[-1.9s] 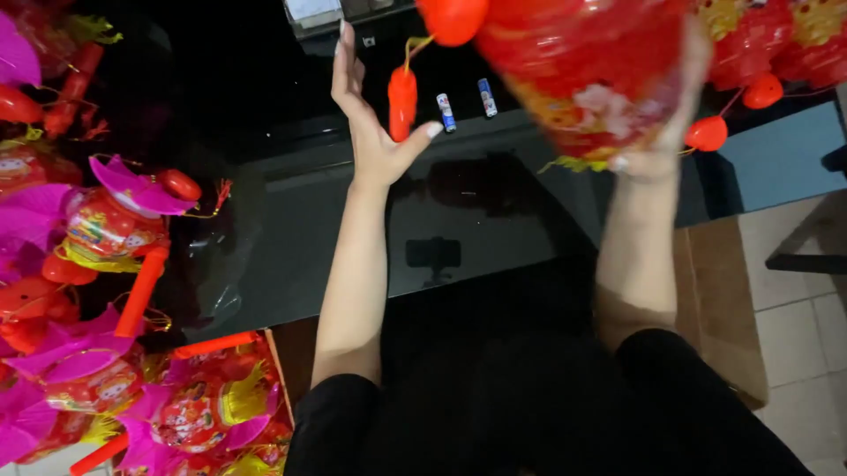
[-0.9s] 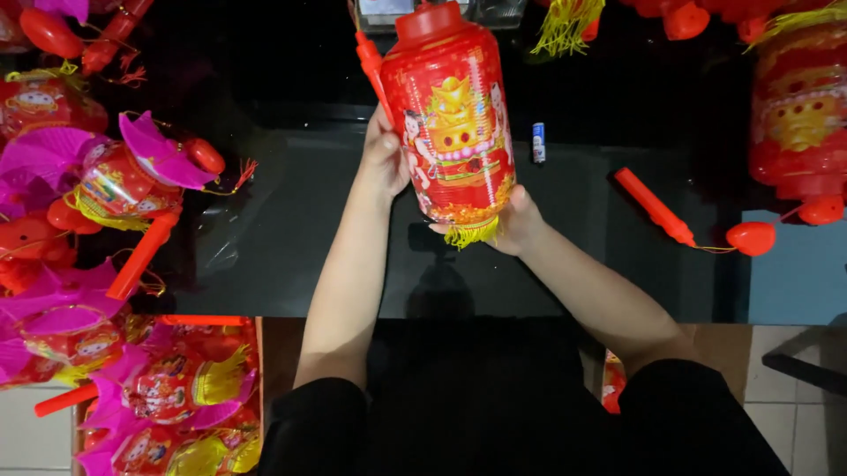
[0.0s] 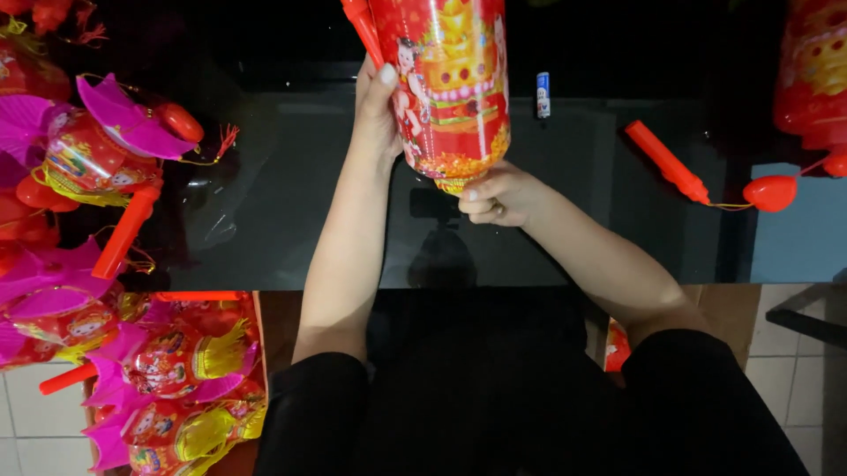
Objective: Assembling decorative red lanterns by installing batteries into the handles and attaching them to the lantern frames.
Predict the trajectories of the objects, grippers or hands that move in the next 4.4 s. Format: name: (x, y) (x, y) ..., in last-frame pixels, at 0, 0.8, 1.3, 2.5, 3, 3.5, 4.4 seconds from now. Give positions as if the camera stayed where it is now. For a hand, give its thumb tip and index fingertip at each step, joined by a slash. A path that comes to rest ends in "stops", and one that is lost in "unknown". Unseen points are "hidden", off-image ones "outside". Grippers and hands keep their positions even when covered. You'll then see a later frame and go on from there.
red cylindrical lantern with yellow tassel: (447, 73) (431, 72) (508, 132) (516, 201) (524, 214) (518, 216) (462, 74)
red lantern handle tube: (364, 29) (332, 34) (416, 109) (435, 168) (440, 174) (438, 178) (370, 43)
left hand: (394, 78)/(414, 48) (359, 66)/(375, 25) (474, 189)/(466, 89) (480, 254)/(485, 148) (478, 262)/(483, 172) (481, 264)/(492, 164) (422, 75)/(411, 73)
right hand: (465, 198)/(444, 172) (483, 248)/(477, 255) (617, 123)/(627, 75) (548, 202)/(559, 198) (573, 220)/(563, 205) (557, 228)/(558, 239) (503, 125)/(506, 54)

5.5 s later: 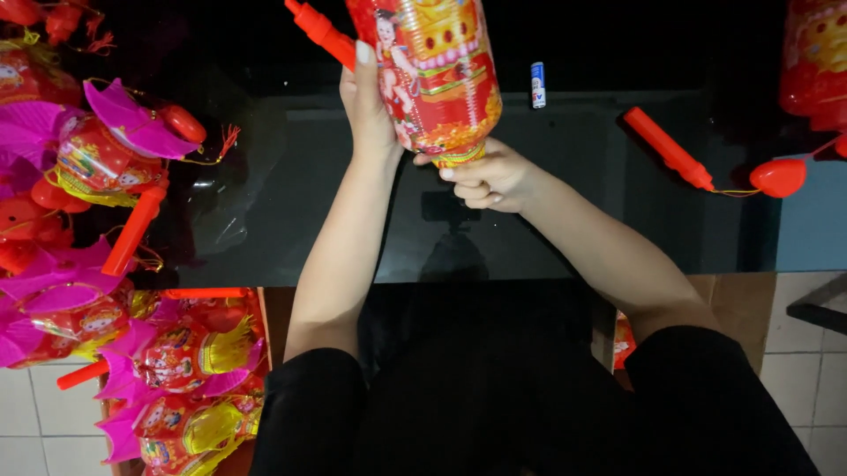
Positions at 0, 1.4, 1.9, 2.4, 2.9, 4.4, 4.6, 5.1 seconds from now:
red cylindrical lantern with yellow tassel: (430, 63) (433, 80) (496, 79) (476, 90) (483, 81) (486, 146) (486, 115) (469, 150)
red lantern handle tube: (326, 36) (329, 28) (399, 63) (374, 59) (382, 63) (398, 90) (391, 70) (407, 82)
left hand: (367, 54)/(386, 44) (345, 68)/(401, 28) (384, 54)/(413, 79) (421, 129)/(396, 89) (447, 136)/(411, 89) (456, 187)/(414, 129) (462, 156)/(421, 103) (410, 94)/(423, 71)
right hand: (446, 173)/(421, 160) (552, 211)/(516, 212) (521, 137)/(527, 40) (520, 110)/(521, 56) (484, 168)/(508, 67) (521, 123)/(523, 121) (513, 122)/(535, 43) (482, 153)/(473, 66)

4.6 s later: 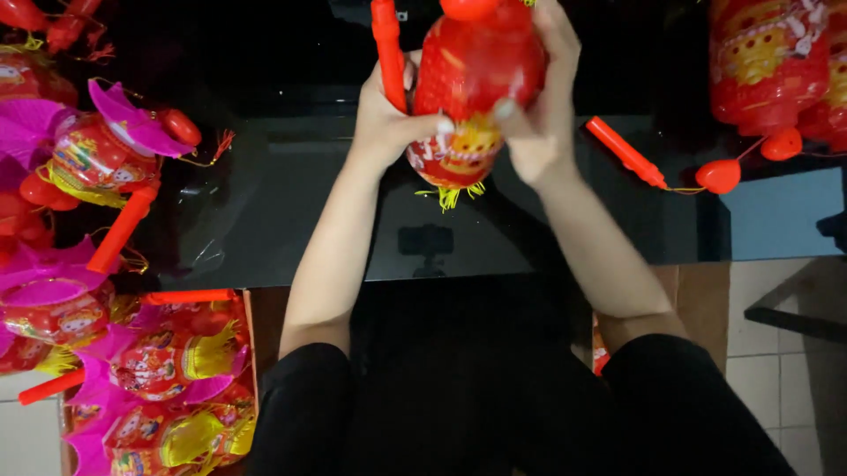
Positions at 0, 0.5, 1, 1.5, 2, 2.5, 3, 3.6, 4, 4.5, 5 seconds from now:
red cylindrical lantern with yellow tassel: (474, 93) (456, 135) (443, 121) (453, 111) (443, 106) (445, 115) (430, 111) (449, 114) (440, 105) (446, 99) (441, 97)
red lantern handle tube: (389, 56) (399, 79) (379, 58) (385, 66) (373, 56) (379, 57) (361, 38) (381, 63) (379, 53) (378, 61) (373, 60)
left hand: (453, 133)/(415, 88) (402, 88)/(413, 72) (404, 102)/(418, 86) (390, 90)/(410, 70) (391, 86)/(406, 68) (383, 83)/(406, 72) (383, 86)/(401, 66) (388, 83)/(405, 69) (395, 86)/(411, 63) (383, 74)/(406, 61) (396, 89)/(413, 67)
right hand: (499, 93)/(514, 27) (470, 130)/(460, 56) (498, 96)/(447, 89) (492, 133)/(473, 131) (493, 111)/(440, 110) (496, 133)/(444, 121) (486, 133)/(450, 88) (488, 131)/(441, 104) (483, 117)/(437, 106) (483, 139)/(458, 90) (492, 137)/(458, 107)

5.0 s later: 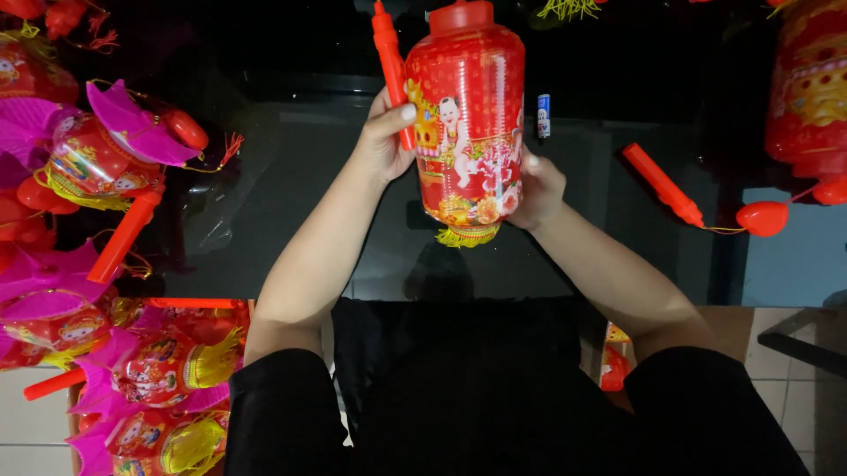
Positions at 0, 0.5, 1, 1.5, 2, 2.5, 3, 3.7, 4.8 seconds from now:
red cylindrical lantern with yellow tassel: (466, 123) (477, 119) (459, 102) (465, 121) (473, 122) (486, 127) (464, 121) (469, 132) (469, 123)
red lantern handle tube: (393, 77) (403, 79) (385, 74) (391, 76) (389, 72) (409, 80) (388, 72) (392, 68) (387, 61)
left hand: (416, 111)/(438, 86) (406, 98)/(420, 92) (409, 92)/(425, 74) (396, 87)/(423, 72) (414, 96)/(414, 91) (419, 98)/(436, 79) (412, 101)/(424, 75) (409, 91)/(418, 79) (431, 107)/(422, 83)
right hand: (518, 175)/(483, 134) (525, 169)/(476, 129) (523, 152)/(481, 111) (523, 168)/(485, 122) (521, 178)/(463, 114) (527, 157)/(479, 136) (524, 180)/(491, 108) (525, 169)/(485, 124) (523, 169)/(478, 115)

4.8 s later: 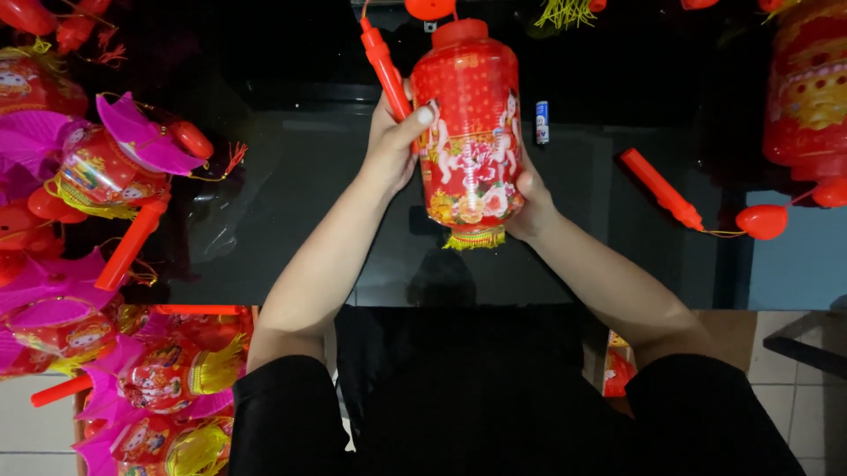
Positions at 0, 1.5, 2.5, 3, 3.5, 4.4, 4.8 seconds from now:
red cylindrical lantern with yellow tassel: (467, 132) (429, 138) (319, 137) stops
red lantern handle tube: (386, 73) (318, 68) (461, 136) (485, 135) (482, 131) stops
left hand: (430, 117)/(421, 93) (356, 73)/(350, 69) (454, 126)/(467, 114) (435, 95)/(452, 82) (445, 99)/(445, 97) (436, 87)/(436, 95) (441, 95)/(442, 102)
right hand: (520, 177)/(477, 124) (459, 188)/(514, 113) (476, 177)/(485, 139) (501, 158)/(507, 167) (502, 155)/(510, 165) (520, 137)/(514, 134) (525, 138)/(512, 133)

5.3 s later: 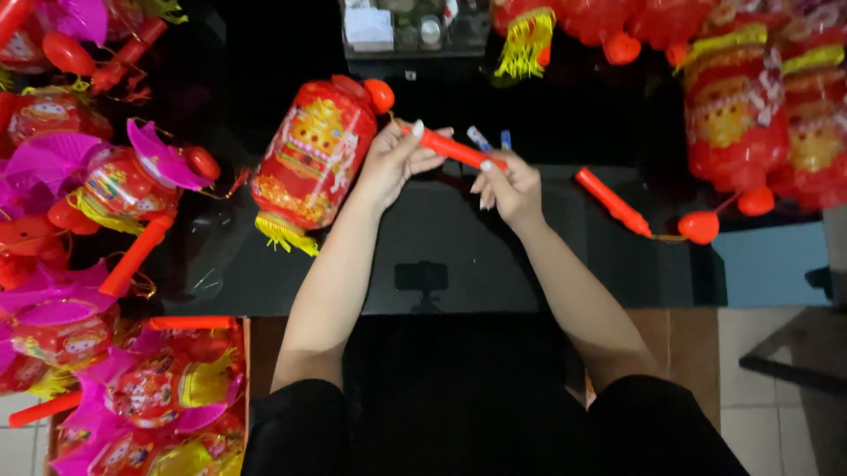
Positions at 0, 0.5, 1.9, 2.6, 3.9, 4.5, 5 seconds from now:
red lantern handle tube: (458, 151) (451, 152) (436, 142) (438, 151) (442, 166) (456, 145) (482, 166)
blue and white AA battery: (479, 139) (479, 139) (475, 105) hidden hidden hidden hidden
blue and white AA battery: (506, 140) (506, 140) (506, 140) (506, 140) (472, 137) hidden hidden
left hand: (423, 123)/(425, 131) (422, 128)/(418, 134) (441, 142)/(416, 137) (445, 156)/(418, 146) (456, 171)/(425, 160) (438, 151)/(424, 142) (435, 118)/(430, 111)
right hand: (487, 160)/(481, 156) (493, 163)/(484, 159) (482, 98)/(485, 80) (537, 88)/(547, 94) (465, 133)/(462, 139) (478, 108)/(455, 118) (487, 139)/(472, 127)

